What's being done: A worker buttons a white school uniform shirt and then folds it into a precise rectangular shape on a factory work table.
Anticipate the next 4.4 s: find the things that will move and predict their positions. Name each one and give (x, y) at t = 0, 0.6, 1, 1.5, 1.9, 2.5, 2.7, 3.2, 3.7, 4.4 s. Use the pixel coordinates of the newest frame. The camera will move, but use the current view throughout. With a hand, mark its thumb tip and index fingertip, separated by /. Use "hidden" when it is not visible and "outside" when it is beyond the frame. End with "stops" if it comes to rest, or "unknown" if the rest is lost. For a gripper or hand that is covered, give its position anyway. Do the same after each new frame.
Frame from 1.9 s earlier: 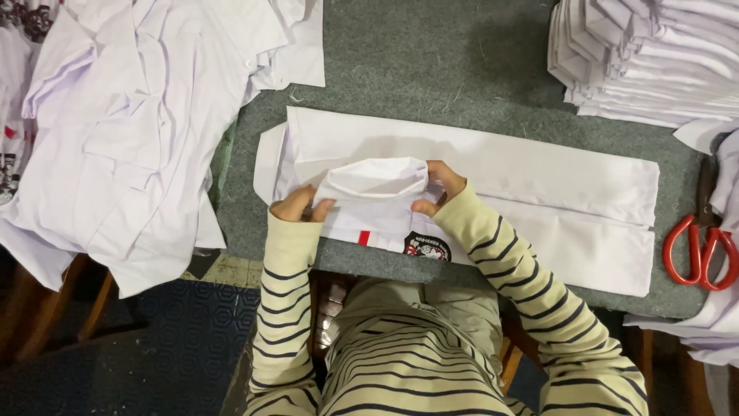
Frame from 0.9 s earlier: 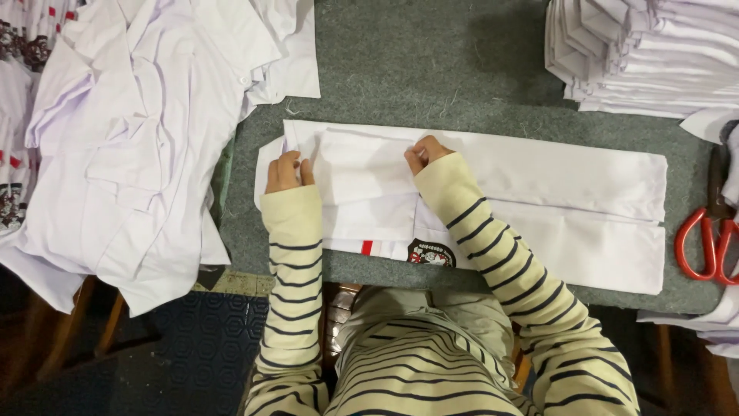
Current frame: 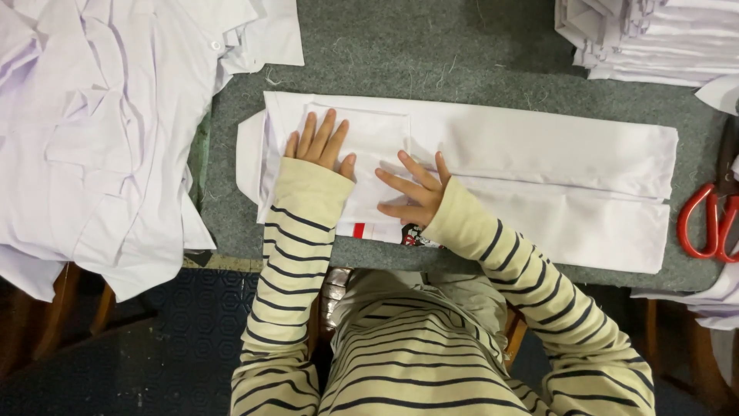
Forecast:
left hand: (353, 157)/(346, 123) (353, 157)/(345, 124) (350, 156)/(343, 123) (330, 139)/(330, 113) (331, 141)/(316, 103) (325, 147)/(312, 107) (315, 143)/(310, 108) (364, 192)/(346, 154) (362, 191)/(344, 154) (559, 292)/(601, 243)
right hand: (400, 222)/(382, 207) (414, 187)/(421, 177) outside (442, 50)/(422, 8) (413, 169)/(418, 121) (600, 151)/(633, 126) (663, 176)/(701, 144) (457, 260)/(464, 209) (601, 236)/(625, 207) (625, 245)/(634, 254)

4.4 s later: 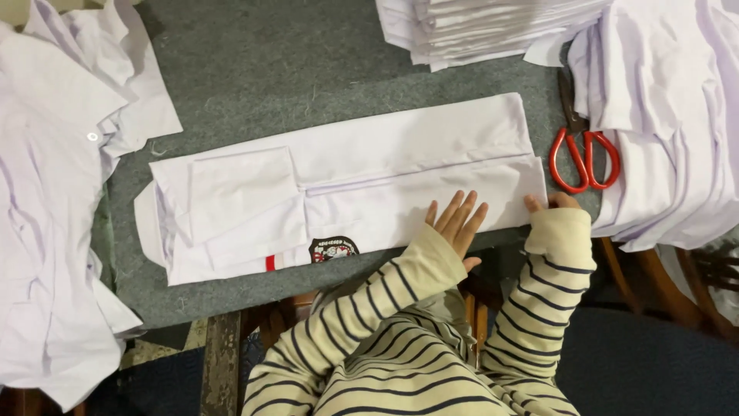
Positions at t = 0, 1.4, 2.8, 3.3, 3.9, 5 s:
white school uniform shirt: (346, 187) (407, 168) (330, 183) (329, 188) (327, 191) (324, 183)
left hand: (478, 262)/(487, 206) (607, 166)/(584, 107) (247, 189)/(252, 170) (264, 197)/(242, 179) (250, 202)/(231, 184) (419, 102)/(400, 96)
right hand: (523, 201)/(537, 207) (417, 125)/(411, 107) (297, 215)/(295, 167) (407, 234)/(443, 199) (435, 241)/(439, 216) (429, 232)/(432, 225)

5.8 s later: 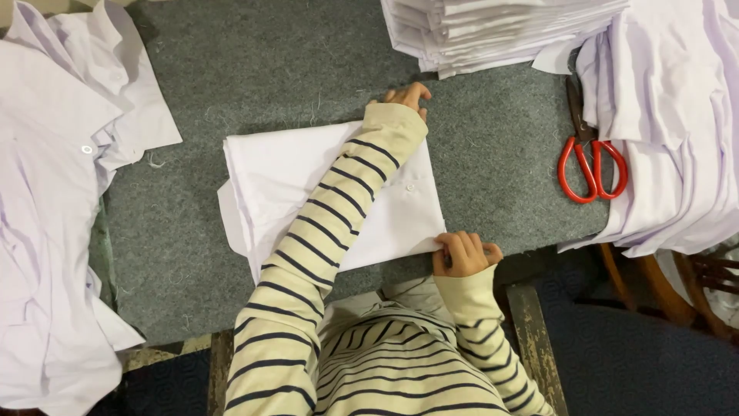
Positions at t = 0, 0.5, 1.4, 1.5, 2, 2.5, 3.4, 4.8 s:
left hand: (423, 112)/(425, 99) (343, 227)/(326, 194) (259, 217)/(250, 223) (260, 221)/(252, 227) (255, 246)/(237, 245) (261, 198)/(251, 204) (257, 187)/(251, 188) (318, 165)/(296, 136)
right hand: (443, 248)/(438, 244) (385, 234)/(395, 191) (373, 218)/(369, 178) (373, 217)/(369, 178) (371, 216)/(367, 177) (370, 215)/(364, 177) (369, 214)/(363, 176) (359, 170)/(369, 128)

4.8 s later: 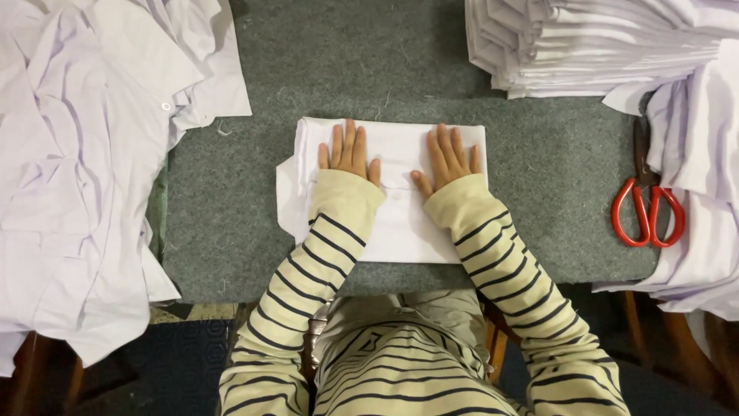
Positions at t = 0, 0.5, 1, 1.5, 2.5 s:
white school uniform shirt: (390, 191) (390, 191) (390, 191) (389, 194) (400, 30)
left hand: (375, 164)/(359, 133) (357, 159)/(327, 130) (343, 194)/(317, 162) (259, 209)/(229, 187) (215, 285)/(204, 270)
right hand: (413, 175)/(429, 137) (422, 166)/(454, 132) (426, 210)/(456, 172) (479, 211)/(501, 193) (412, 95)/(441, 96)

